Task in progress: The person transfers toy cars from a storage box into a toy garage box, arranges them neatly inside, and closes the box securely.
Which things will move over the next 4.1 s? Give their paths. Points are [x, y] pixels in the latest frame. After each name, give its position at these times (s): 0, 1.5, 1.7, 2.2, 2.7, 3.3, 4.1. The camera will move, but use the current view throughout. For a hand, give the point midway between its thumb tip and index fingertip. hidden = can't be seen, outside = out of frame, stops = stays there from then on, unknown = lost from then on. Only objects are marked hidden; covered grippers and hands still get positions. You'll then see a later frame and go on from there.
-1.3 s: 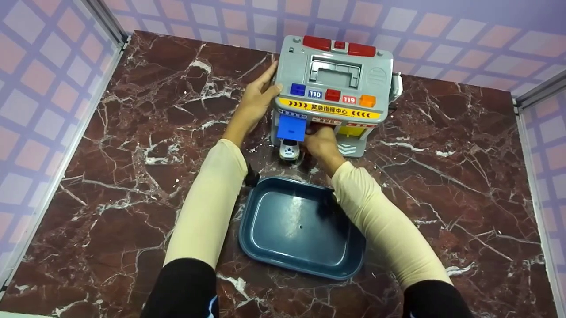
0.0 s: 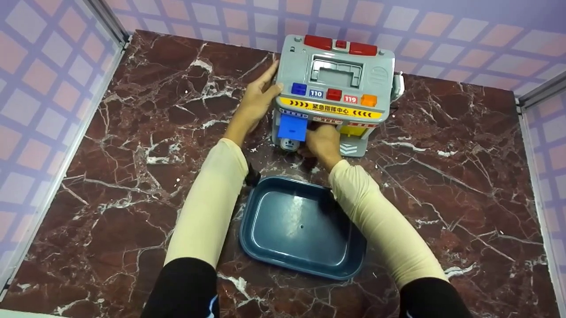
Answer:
right hand: [299, 126] [295, 141] [295, 140] [299, 134] [300, 135] [301, 131] [304, 125]

